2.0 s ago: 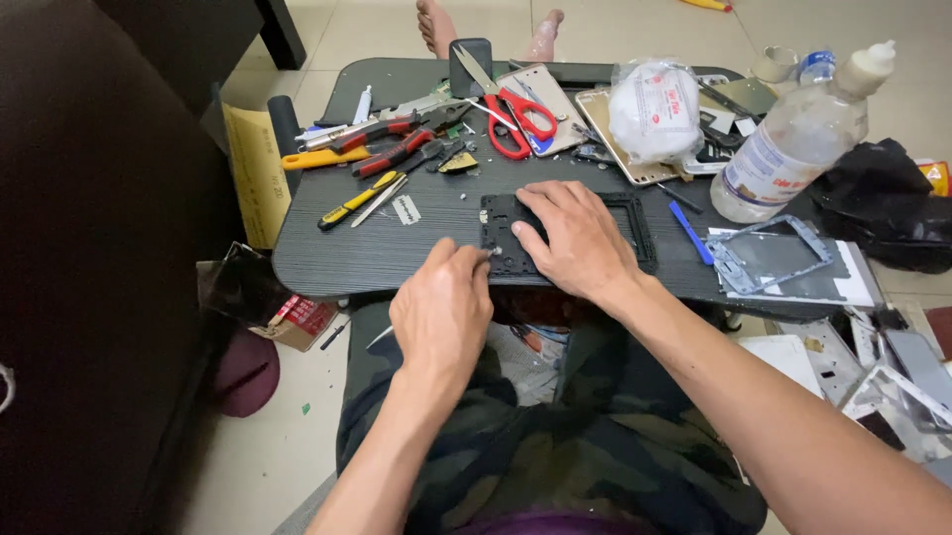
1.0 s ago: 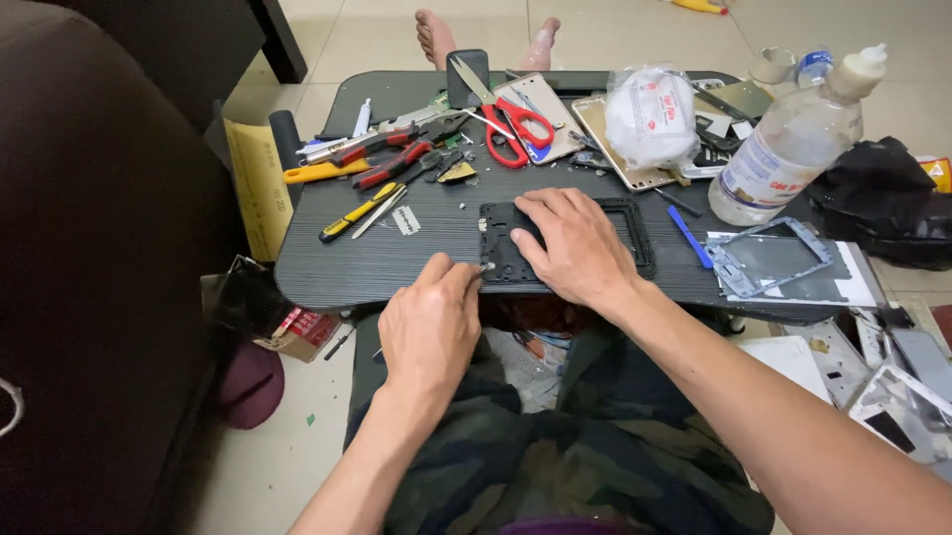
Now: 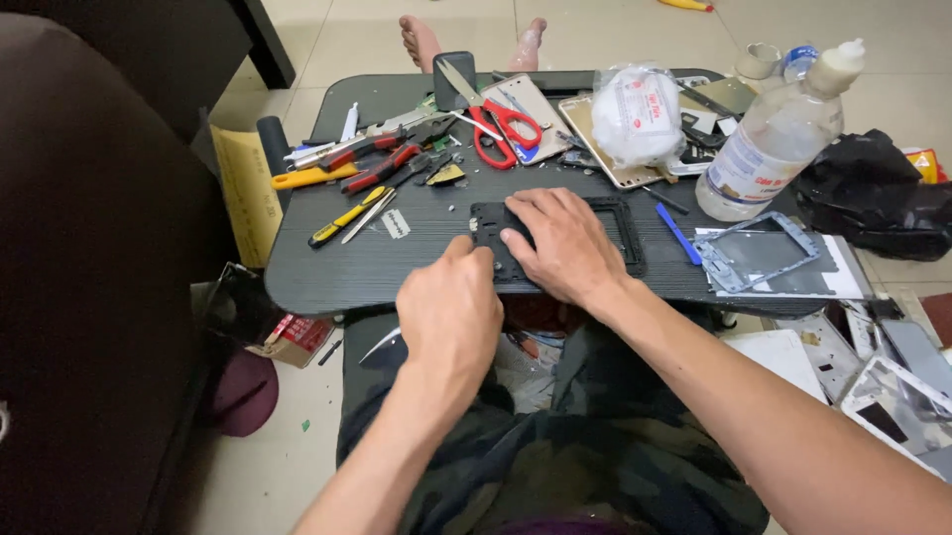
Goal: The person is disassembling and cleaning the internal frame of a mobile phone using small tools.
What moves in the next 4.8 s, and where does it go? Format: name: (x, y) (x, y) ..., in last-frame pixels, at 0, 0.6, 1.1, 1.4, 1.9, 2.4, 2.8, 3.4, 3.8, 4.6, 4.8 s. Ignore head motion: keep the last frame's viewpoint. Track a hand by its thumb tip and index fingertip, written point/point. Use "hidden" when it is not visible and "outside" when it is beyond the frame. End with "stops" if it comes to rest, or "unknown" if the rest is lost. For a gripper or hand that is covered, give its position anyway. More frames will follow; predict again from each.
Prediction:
left hand: (474, 277)/(477, 275) (490, 283)/(495, 283) (482, 275)/(481, 272) (475, 280)/(476, 278) (479, 280)/(484, 277) (481, 280)/(482, 278) (483, 273)/(484, 269) (468, 265)/(471, 262) (465, 268)/(467, 266) (473, 247)/(470, 244) (475, 250)/(476, 248)

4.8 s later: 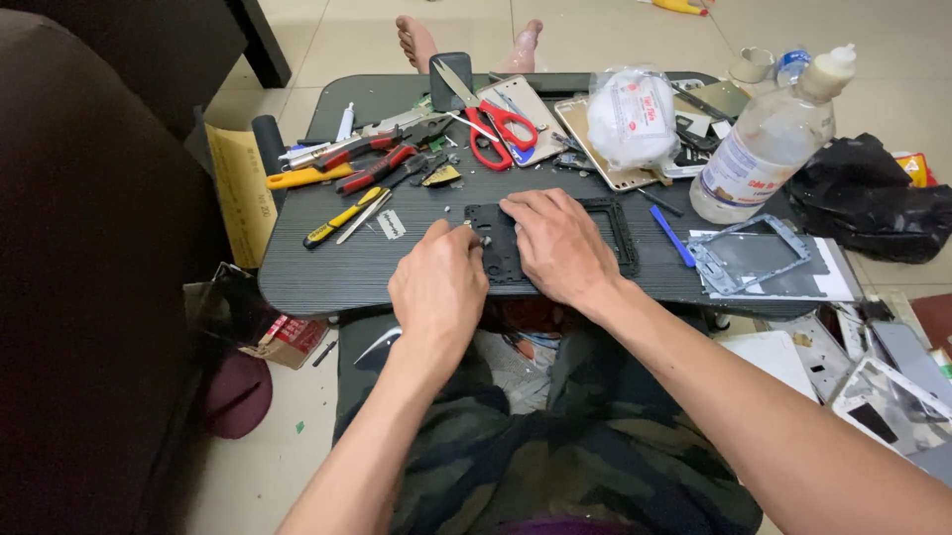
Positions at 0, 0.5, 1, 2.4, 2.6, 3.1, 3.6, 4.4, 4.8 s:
curved metal tweezers: (427, 297) (427, 300) (436, 296) (433, 277) (436, 275) (435, 274) (399, 255) (413, 258) (412, 257)
left hand: (471, 251)/(473, 249) (471, 259)/(472, 256) (482, 262)/(483, 259) (476, 257)/(473, 246) (474, 257)/(471, 246) (474, 258)/(470, 248) (428, 233)/(426, 228) (438, 240)/(437, 234) (436, 243)/(436, 240)
right hand: (521, 223)/(504, 204) (520, 225)/(502, 208) (521, 223)/(501, 205) (497, 240)/(497, 234) (498, 239)/(498, 233) (498, 235)/(500, 231) (482, 256)/(494, 198) (475, 264)/(491, 209) (474, 267)/(490, 211)

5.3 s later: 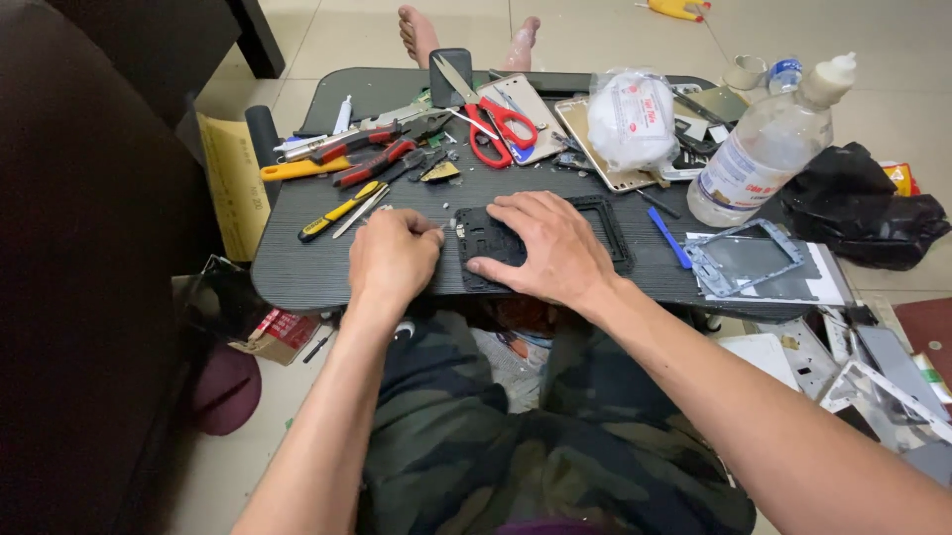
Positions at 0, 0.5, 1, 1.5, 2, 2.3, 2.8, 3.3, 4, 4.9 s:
curved metal tweezers: (408, 250) (408, 251) (409, 277) (412, 274) (408, 273) (400, 275) (401, 271) (420, 278) (403, 275) (404, 255)
left hand: (435, 240)/(433, 239) (434, 242)/(434, 241) (437, 264)/(437, 259) (438, 260)/(441, 253) (431, 260)/(433, 256) (423, 264)/(427, 258) (425, 260)/(429, 255) (453, 270)/(458, 259) (429, 272)/(430, 268) (432, 262)/(433, 263)
right hand: (473, 263)/(489, 210) (476, 266)/(490, 210) (478, 260)/(492, 207) (479, 257)/(491, 206) (491, 270)/(491, 212) (505, 282)/(478, 236) (506, 277)/(481, 239) (483, 270)/(484, 236) (499, 238)/(500, 231) (493, 235)/(498, 232)

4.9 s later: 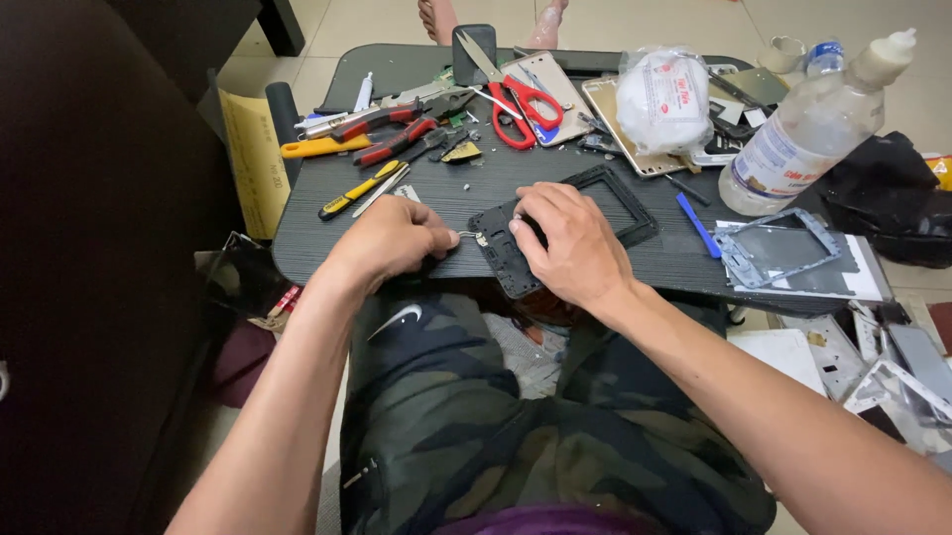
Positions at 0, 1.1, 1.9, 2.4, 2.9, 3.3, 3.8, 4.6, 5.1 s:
black plastic phone frame: (562, 230) (563, 231) (572, 230) (570, 232) (571, 231) (572, 228) (575, 234) (607, 177) (585, 191)
curved metal tweezers: (421, 236) (451, 247) (439, 266) (447, 259) (421, 245) (452, 215) (453, 193) (517, 174) (495, 172)
small tan sandpaper piece: (463, 150) (463, 150) (463, 150) (463, 150) (463, 150) (463, 150) (482, 157) (513, 167) (533, 147)
left hand: (449, 244)/(449, 246) (486, 246)/(485, 236) (473, 240)/(473, 227) (482, 234)/(487, 230) (452, 214)/(455, 207) (473, 197)/(464, 190) (460, 154)/(456, 153) (522, 172)/(521, 163) (533, 158)/(539, 144)
right hand: (513, 218)/(518, 215) (516, 230)/(515, 226) (539, 208)/(549, 177) (539, 211)/(543, 186) (538, 208)/(542, 185) (520, 267)/(530, 182) (512, 262)/(531, 171) (599, 101)/(608, 110) (637, 146)/(646, 145)

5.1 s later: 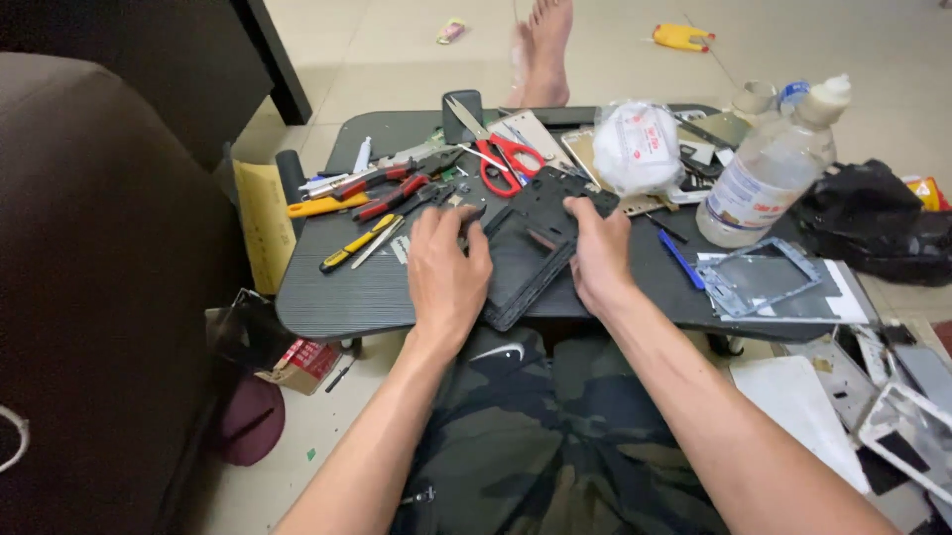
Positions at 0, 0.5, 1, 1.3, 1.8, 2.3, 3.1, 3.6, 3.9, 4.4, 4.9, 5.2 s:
black plastic phone frame: (535, 245) (517, 263) (481, 266) (482, 275) (473, 279) (470, 280) stops
small tan sandpaper piece: (470, 217) (526, 223) (507, 232) (496, 236) (516, 261) (504, 248) (509, 261) (513, 270) (507, 268) (501, 261) (489, 261) (485, 255)
left hand: (474, 226)/(477, 214) (515, 231)/(529, 230) (469, 219)/(482, 208) (502, 253)/(504, 251) (508, 268)/(507, 280) (514, 282)/(512, 262) (526, 330)/(526, 272) (529, 338)/(513, 272) (515, 326)/(507, 268) (520, 326)/(500, 262) (515, 327)/(504, 267) (482, 268)/(484, 265)
right hand: (571, 201)/(583, 199) (568, 183)/(561, 191) (516, 214)/(513, 222) (507, 219)/(510, 227) (513, 223)/(516, 236) (509, 220)/(510, 228) (511, 222)/(526, 236) stops

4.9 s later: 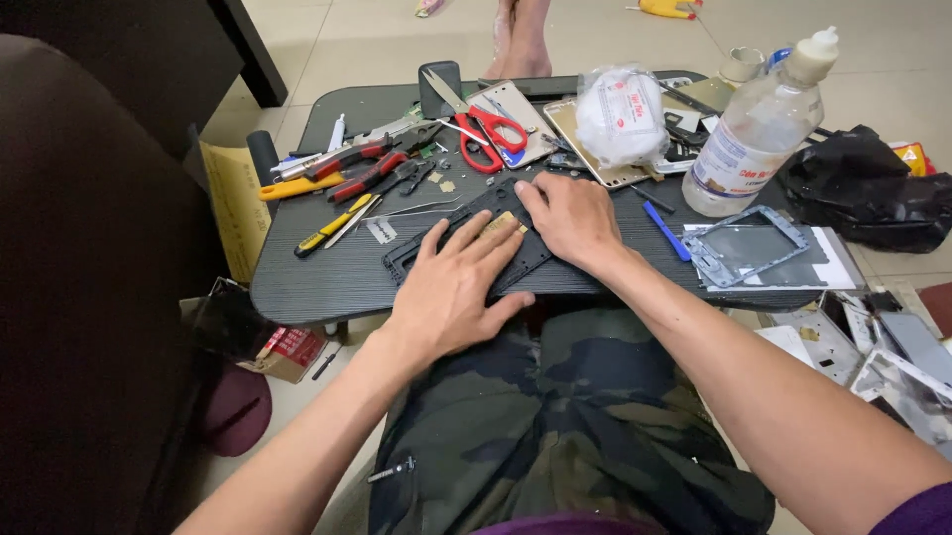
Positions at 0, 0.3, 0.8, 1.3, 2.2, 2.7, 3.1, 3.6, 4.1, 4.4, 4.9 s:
black plastic phone frame: (476, 242) (473, 246) (477, 254) (505, 257) (544, 280) stops
small tan sandpaper piece: (503, 226) (499, 219) (499, 231) (494, 246) (497, 241) (495, 249) (497, 246) (498, 250) (491, 254) stops
left hand: (528, 297)/(518, 234) (496, 234)/(497, 231) (493, 221)/(493, 215) (489, 229)/(485, 227) (493, 233)/(484, 230) (497, 244)/(489, 241) (495, 240)/(492, 241) (504, 244)/(494, 243) (493, 245)/(484, 247) stops
right hand: (521, 187)/(536, 204) (521, 187)/(536, 205) (515, 185)/(534, 208) (530, 198)/(539, 175) (527, 191)/(533, 204) stops

